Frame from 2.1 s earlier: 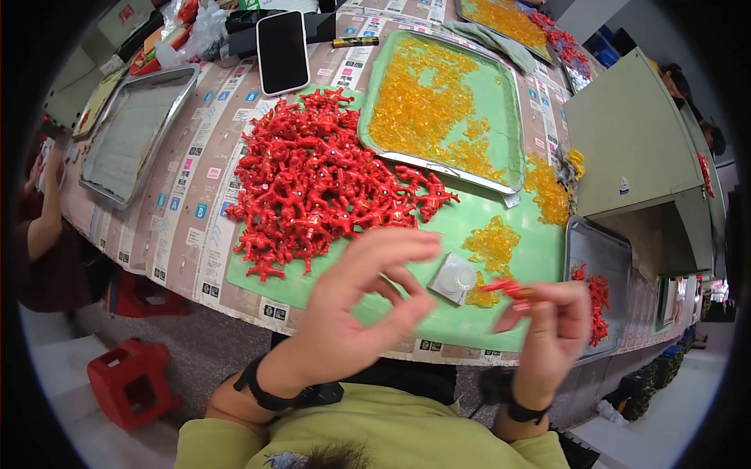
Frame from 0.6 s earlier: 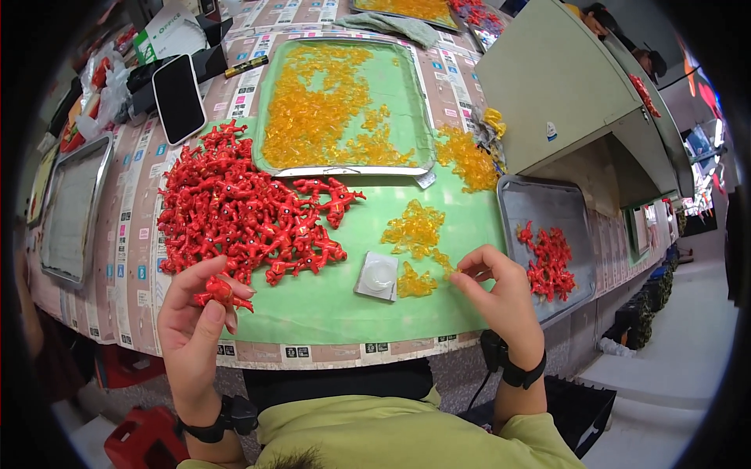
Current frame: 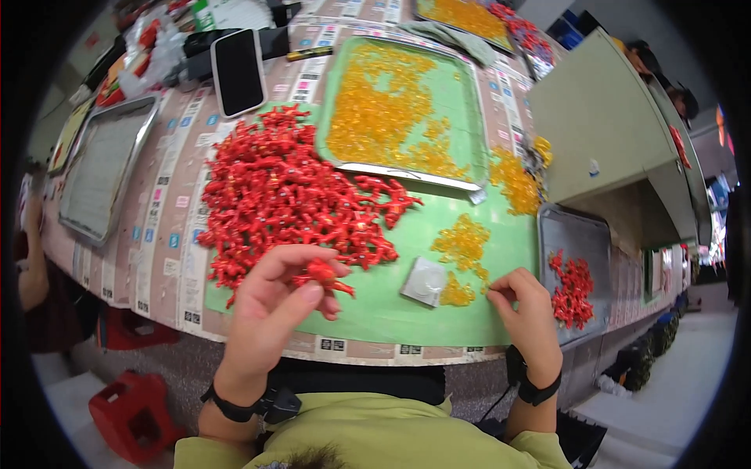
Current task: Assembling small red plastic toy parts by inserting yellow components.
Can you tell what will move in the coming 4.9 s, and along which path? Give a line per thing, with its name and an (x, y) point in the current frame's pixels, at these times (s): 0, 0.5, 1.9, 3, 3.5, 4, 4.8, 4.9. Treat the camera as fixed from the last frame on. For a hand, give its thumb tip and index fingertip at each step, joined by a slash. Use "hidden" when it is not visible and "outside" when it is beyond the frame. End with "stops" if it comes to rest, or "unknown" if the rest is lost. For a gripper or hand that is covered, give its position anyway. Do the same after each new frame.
red plastic toy figure: (323, 277) (325, 286) (340, 301) (331, 300) (392, 309) (385, 319) (382, 396) (391, 408)
small translucent yellow insert: (483, 290) (492, 299) (484, 304) (443, 293) (407, 318) (391, 320) hidden hidden
left hand: (316, 286)/(326, 250) (315, 295)/(322, 262) (321, 308)/(332, 284) (315, 305)/(331, 282) (374, 320)/(374, 296) (372, 330)/(367, 320) (373, 394)/(378, 388) (379, 408)/(385, 402)
right hand: (495, 297)/(503, 289) (512, 296)/(504, 285) (503, 310)/(495, 295) (456, 294)/(455, 286) (437, 331)/(425, 309) (409, 335)/(403, 318) (406, 400)/(390, 375) (412, 415)/(399, 391)

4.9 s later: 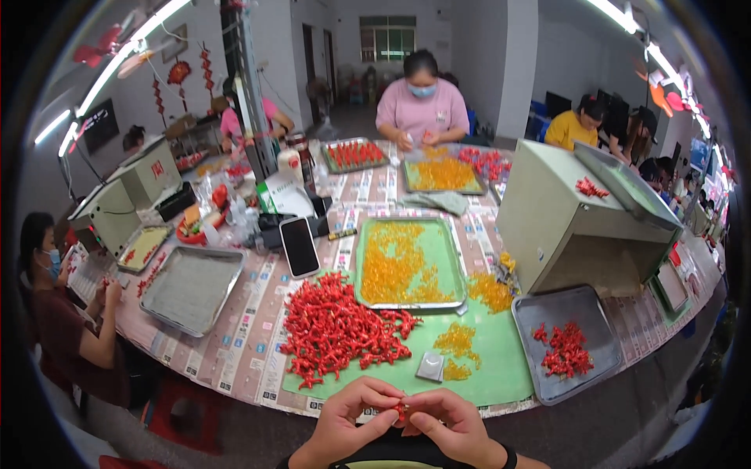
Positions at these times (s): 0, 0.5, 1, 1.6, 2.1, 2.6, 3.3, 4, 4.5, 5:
red plastic toy figure: (401, 414) (442, 444) (457, 423) (436, 409) (493, 366) (551, 358) hidden hidden hidden hidden
left hand: (394, 415)/(396, 405) (433, 448)/(440, 437) (451, 429)/(456, 423) (431, 406)/(434, 395) (381, 378)/(382, 350) (333, 360)/(333, 343) (339, 351)/(338, 339) (356, 446)/(355, 442) unknown
right hand: (416, 420)/(405, 402) (454, 456)/(448, 438) (465, 433)/(461, 421) (444, 420)/(440, 397) (498, 380)/(494, 363) (547, 367)/(553, 352) (470, 384)/(469, 372) (486, 374)/(489, 367) outside outside

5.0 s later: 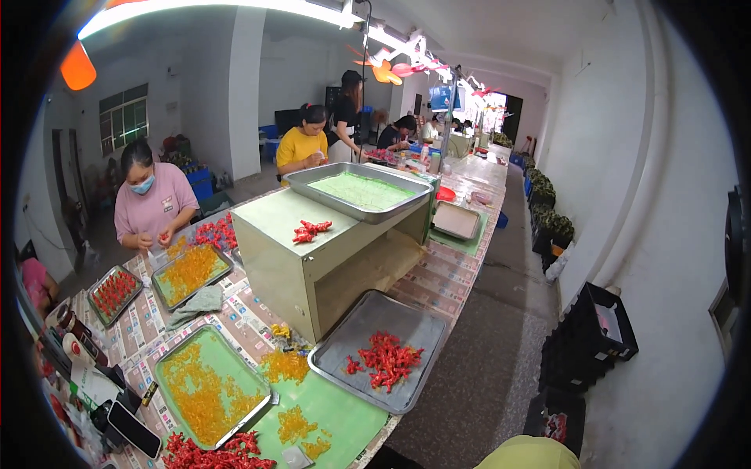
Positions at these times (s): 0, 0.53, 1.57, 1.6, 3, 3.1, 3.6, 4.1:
right hand: (448, 468)/outside (446, 460)/(445, 464) (373, 453)/(376, 456) (372, 453)/(375, 455) (338, 450)/(340, 449) (339, 449)/(341, 448) (341, 447)/(343, 446) (341, 443)/(342, 440)

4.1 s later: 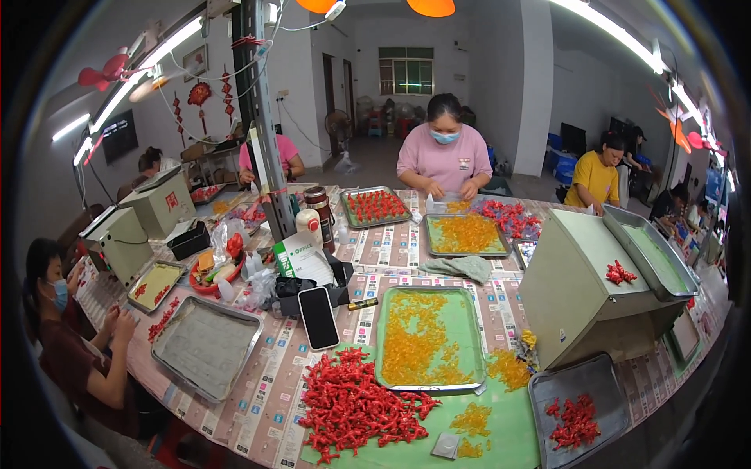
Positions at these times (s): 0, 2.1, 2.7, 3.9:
right hand: (471, 453)/(472, 451) (497, 455)/(496, 450) (492, 447)/(495, 443) (480, 450)/(478, 442)

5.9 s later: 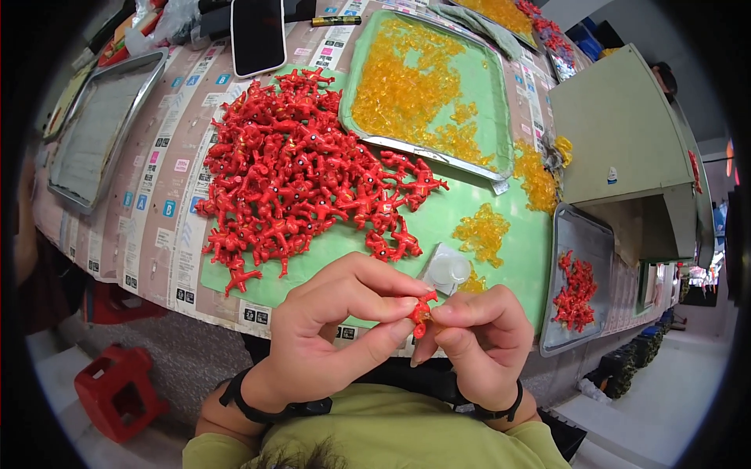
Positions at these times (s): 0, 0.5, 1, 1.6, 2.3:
red plastic toy figure: (421, 313) (540, 289) hidden hidden hidden
red plastic toy figure: (378, 245) (378, 245) (362, 255) (338, 270) (328, 281)
left hand: (403, 328)/(404, 315) (398, 279)/(391, 219) (366, 274)/(383, 253) (333, 282)/(329, 237) (324, 286)/(316, 225)
right hand: (437, 332)/(437, 315) (570, 309)/(561, 297) (598, 310)/(599, 304) (501, 275)/(509, 268) (512, 277)/(511, 261)

